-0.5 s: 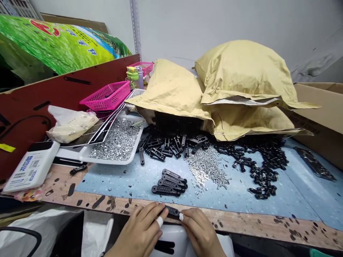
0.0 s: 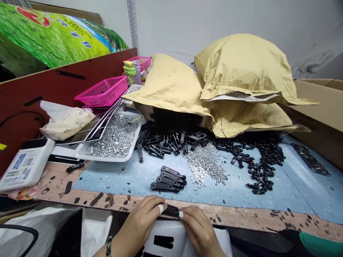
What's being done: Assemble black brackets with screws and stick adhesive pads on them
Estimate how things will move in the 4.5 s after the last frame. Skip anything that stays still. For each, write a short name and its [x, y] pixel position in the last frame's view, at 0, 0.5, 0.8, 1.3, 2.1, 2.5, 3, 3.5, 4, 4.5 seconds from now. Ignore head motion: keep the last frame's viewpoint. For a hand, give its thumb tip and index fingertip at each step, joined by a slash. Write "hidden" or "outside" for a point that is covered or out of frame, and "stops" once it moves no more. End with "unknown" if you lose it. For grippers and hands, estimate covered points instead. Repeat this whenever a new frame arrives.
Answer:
black plastic bracket: [169, 210] [166, 213] [156, 200] [145, 195] [168, 200] [166, 195] [169, 194] [169, 193] [171, 193] [173, 193]
bunch of black plastic brackets: [169, 180] [169, 180] [169, 180] [169, 180] [169, 180] [169, 180] [173, 179] [174, 181] [178, 181] [178, 181]
left hand: [157, 210]/[168, 207] [151, 213]/[162, 212] [144, 204]/[148, 201] [136, 201]/[138, 197] [157, 199]/[164, 201] [157, 198]/[162, 191] [168, 198]/[163, 174] [170, 194]/[173, 164] [216, 160]/[215, 156] [198, 149]/[200, 148]
right hand: [187, 219]/[178, 217] [182, 219]/[173, 220] [178, 213]/[176, 209] [175, 202]/[171, 202] [182, 206]/[178, 202] [181, 203]/[177, 198] [175, 194]/[181, 173] [188, 187]/[190, 169] [217, 162]/[215, 163] [195, 171]/[193, 171]

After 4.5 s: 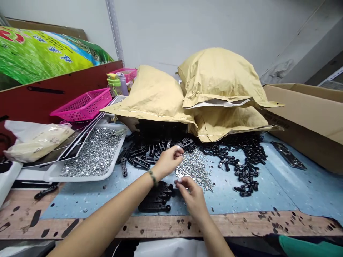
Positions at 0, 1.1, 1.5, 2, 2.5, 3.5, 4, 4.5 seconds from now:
green electric screwdriver: [313, 248] [313, 248] [313, 248] [313, 248] [313, 248] [313, 248] [313, 248] [330, 249]
left hand: [182, 157]/[184, 156] [167, 180]/[171, 175] [199, 164]/[198, 161] [190, 156]/[190, 157] [152, 197]/[153, 203] [154, 196]/[155, 205] [157, 202]/[157, 207] [158, 204]/[162, 210]
right hand: [180, 182]/[178, 182] [193, 171]/[192, 165] [202, 167]/[199, 168] [171, 189]/[167, 192] [169, 190]/[167, 191] unknown

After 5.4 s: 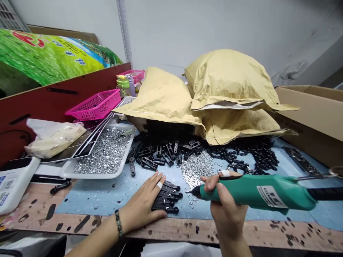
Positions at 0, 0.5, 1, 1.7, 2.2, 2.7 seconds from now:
green electric screwdriver: [255, 193] [212, 172] [194, 166] [204, 176] [208, 178] [224, 194]
bunch of black plastic brackets: [168, 194] [168, 194] [168, 194] [168, 194] [171, 195] [175, 197]
left hand: [164, 212]/[166, 176] [164, 211]/[166, 181] [166, 211]/[167, 181] [166, 212]/[167, 181] [172, 207]/[172, 188] [175, 192]/[173, 196]
right hand: [218, 182]/[224, 174] [186, 168]/[188, 164] [178, 171]/[179, 165] [183, 175]/[182, 172] [184, 177]/[183, 172] [199, 187]/[195, 183]

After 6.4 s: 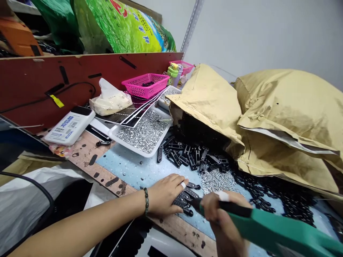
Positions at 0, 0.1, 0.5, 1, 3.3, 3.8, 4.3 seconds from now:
green electric screwdriver: hidden [281, 236] [271, 229] [269, 241] outside outside outside
white sheet of black adhesive pads: [154, 242] [154, 242] [154, 242] [154, 242] [154, 242] [154, 242] outside
left hand: [183, 213]/[190, 181] [183, 213]/[191, 181] [183, 213]/[191, 181] [186, 217]/[193, 184] [179, 208]/[191, 189] [190, 216]/[196, 193] [140, 256]/[143, 229]

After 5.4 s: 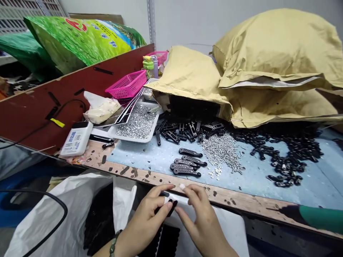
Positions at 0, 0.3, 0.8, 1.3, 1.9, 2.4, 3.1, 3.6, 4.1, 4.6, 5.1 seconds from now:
white sheet of black adhesive pads: [188, 230] [188, 230] [188, 230] [188, 230] [188, 230] [188, 230] [188, 230] [188, 230] [191, 224] [198, 248] [189, 212]
black adhesive pad: [173, 207] [189, 181] [182, 170] [183, 169] hidden hidden hidden hidden [189, 172] stops
black adhesive pad: [169, 212] hidden hidden hidden hidden [180, 166] [180, 167] [183, 166] [186, 167] stops
left hand: [172, 201]/[174, 214] [161, 182]/[169, 177] [174, 179]/[180, 174] [176, 181]/[181, 172] [162, 162]/[173, 157] [169, 175]/[176, 168] [173, 175]/[178, 166] [173, 175]/[179, 165] [152, 228]/[150, 204] [176, 234]/[180, 222] [164, 232]/[169, 220]
right hand: [179, 208]/[178, 194] [194, 182]/[194, 187] [187, 166]/[189, 174] [186, 169]/[191, 168] [183, 166]/[181, 168] [184, 158]/[187, 168] [183, 159]/[185, 168] [188, 163]/[194, 163] [195, 214]/[194, 217] [178, 238]/[182, 222] [184, 230]/[190, 220]

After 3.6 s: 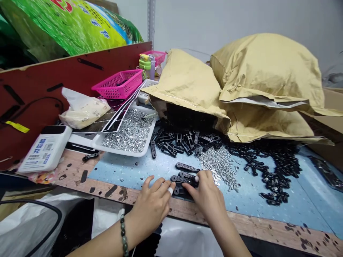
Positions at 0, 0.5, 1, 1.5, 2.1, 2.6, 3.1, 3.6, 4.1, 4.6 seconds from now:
white sheet of black adhesive pads: [185, 239] [185, 249] outside [183, 234] [183, 234] [183, 234] [183, 234] [183, 234] [183, 234] hidden
black adhesive pad: hidden hidden hidden outside [183, 213] [184, 179] [181, 178] [182, 178] [183, 178] [190, 176]
left hand: [171, 197]/[178, 185] outside/[141, 231] outside/[176, 256] outside [173, 195]/[182, 185] [171, 187]/[181, 182] [168, 187]/[180, 181] [167, 188]/[180, 181] [173, 183]/[183, 178] [175, 181]/[185, 172]
right hand: [187, 181]/[194, 182] [197, 250]/[195, 253] outside/[178, 253] outside [205, 204]/[205, 210] [191, 174]/[194, 185] [187, 174]/[190, 184] [187, 173]/[190, 184] [186, 174]/[192, 180] [198, 173]/[200, 181]

